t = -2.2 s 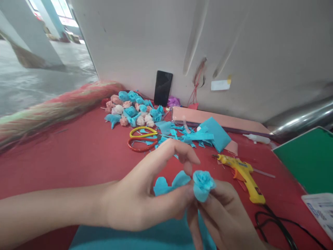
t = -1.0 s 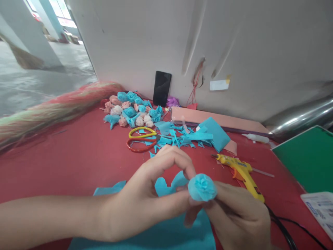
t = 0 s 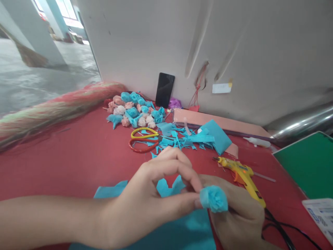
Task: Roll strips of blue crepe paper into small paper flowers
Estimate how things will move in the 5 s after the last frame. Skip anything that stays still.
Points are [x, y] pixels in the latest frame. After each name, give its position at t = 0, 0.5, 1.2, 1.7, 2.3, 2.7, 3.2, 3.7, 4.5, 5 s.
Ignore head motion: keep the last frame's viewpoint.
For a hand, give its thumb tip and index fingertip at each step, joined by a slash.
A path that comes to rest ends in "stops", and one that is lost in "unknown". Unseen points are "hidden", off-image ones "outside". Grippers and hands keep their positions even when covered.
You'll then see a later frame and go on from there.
blue crepe paper flower: [214, 199] [214, 196] [210, 201] [216, 187] [209, 183] [203, 172] [195, 165] [203, 159] hidden hidden
left hand: [207, 196]/[199, 201] [210, 196]/[208, 202] [215, 206]/[210, 200] [190, 163]/[197, 172] [199, 181]/[202, 182] [198, 182]/[197, 181] [194, 172]/[190, 173] [184, 156]/[190, 159] [143, 177]/[147, 174] [142, 175]/[142, 180]
right hand: [198, 196]/[191, 189] [198, 192]/[197, 185] [191, 198]/[194, 184] [201, 186]/[194, 177] [202, 184]/[178, 201] [199, 177]/[191, 196] [190, 177]/[185, 183] [197, 166]/[188, 175] unknown

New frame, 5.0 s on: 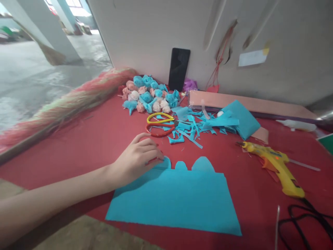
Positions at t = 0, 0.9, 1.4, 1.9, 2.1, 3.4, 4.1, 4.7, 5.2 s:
blue crepe paper flower: hidden [175, 223] [190, 165] [203, 144] [204, 144] [264, 149] [253, 157] [251, 165] [240, 162]
blue crepe paper petal: [163, 163] [163, 163] [165, 161] [159, 160] [158, 158] [254, 128] [269, 140] [270, 149] [253, 148]
left hand: [161, 157]/[160, 161] [160, 158]/[161, 163] [158, 156]/[162, 161] [157, 149]/[158, 153] [156, 148]/[157, 151] [231, 142]/[249, 150] [229, 148]/[272, 155] [239, 160]/[269, 160] [238, 160]/[259, 163]

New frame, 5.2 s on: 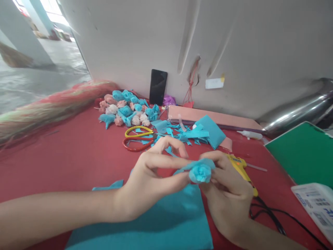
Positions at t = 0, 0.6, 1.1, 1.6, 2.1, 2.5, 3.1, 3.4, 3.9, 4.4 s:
blue crepe paper flower: [200, 174] [197, 164] [201, 151] [199, 156] [192, 152] stops
blue crepe paper petal: [197, 165] [190, 156] [191, 155] [191, 163] [190, 163] [191, 160] [191, 161] [192, 160] stops
left hand: [197, 173]/[209, 174] [193, 166]/[196, 181] [191, 155]/[199, 168] [196, 165]/[197, 174] [188, 160]/[188, 165] [188, 160]/[189, 167] [190, 161]/[192, 166] [191, 161]/[192, 166] [190, 161]/[193, 166] [191, 158]/[195, 164]
right hand: [192, 168]/[192, 184] [190, 164]/[189, 173] [194, 157]/[195, 156] [189, 167]/[194, 175] [175, 181]/[185, 171] [191, 165]/[187, 171] [189, 165]/[187, 168] [193, 164]/[189, 171] [191, 163]/[188, 168] [189, 162]/[188, 157]

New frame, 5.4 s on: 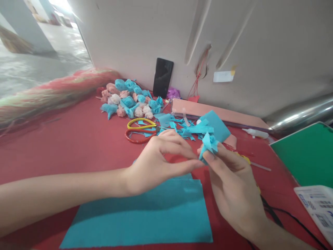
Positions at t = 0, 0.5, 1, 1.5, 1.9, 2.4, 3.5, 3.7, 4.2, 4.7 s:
blue crepe paper flower: [209, 144] [203, 157] [200, 159] [201, 164] [201, 164] [210, 164] [212, 186] [210, 194] [212, 169] [210, 163]
left hand: [204, 166]/[202, 174] [203, 155]/[206, 156] [191, 156]/[197, 173] [192, 160]/[189, 173] [194, 164]/[196, 183] [194, 138]/[188, 161] [201, 164]/[185, 186] [208, 174]/[190, 192] [205, 156]/[200, 177] [206, 166]/[196, 174]
right hand: [202, 150]/[203, 146] [198, 163]/[201, 163] [196, 167]/[198, 173] [194, 171]/[194, 170] [192, 172]/[192, 173] [201, 166]/[197, 164] [212, 174]/[196, 188] [209, 178]/[191, 189] [202, 176]/[193, 178] [200, 170]/[194, 159]

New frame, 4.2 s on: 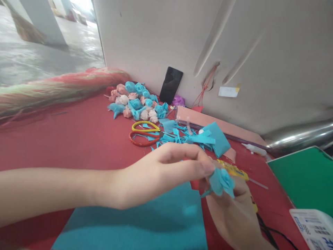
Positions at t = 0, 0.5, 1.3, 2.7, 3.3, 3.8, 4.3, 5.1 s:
blue crepe paper flower: [222, 182] [220, 176] [215, 179] [217, 178] [219, 182] [221, 183] [221, 185] [222, 187]
left hand: [216, 169]/[212, 189] [216, 178]/[207, 185] [222, 188]/[197, 173] [221, 187]/[198, 174] [229, 191]/[199, 178] [225, 181]/[197, 179] [220, 176]/[206, 183] [222, 170]/[223, 182]
right hand: [210, 187]/[203, 189] [208, 181]/[205, 170] [205, 188]/[199, 186] [204, 183]/[200, 176] [199, 184]/[197, 185] [202, 182]/[197, 194] [205, 183]/[199, 192] [216, 179]/[206, 186]

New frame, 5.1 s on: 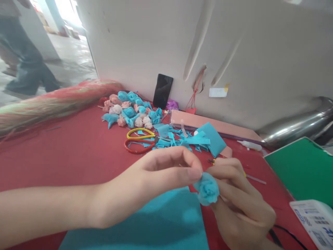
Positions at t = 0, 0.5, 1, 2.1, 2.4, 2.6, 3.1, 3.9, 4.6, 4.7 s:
blue crepe paper flower: [208, 189] [207, 186] [205, 186] [203, 191] [217, 195] [218, 198] [197, 196] [178, 178] stops
left hand: [206, 172]/[205, 184] [209, 178]/[211, 180] [198, 173]/[209, 178] [196, 199]/[207, 167] [198, 194]/[215, 172] [201, 192]/[215, 175] [192, 201]/[211, 177] [175, 183]/[202, 173] [173, 182]/[199, 170] [174, 186]/[201, 174]
right hand: [205, 181]/[194, 189] [199, 181]/[192, 191] [198, 181]/[189, 190] [194, 189]/[185, 194] [209, 192]/[192, 204] [209, 191]/[191, 201] [196, 192]/[200, 225] [190, 181]/[182, 192] [193, 188]/[178, 186] [193, 187]/[179, 184]

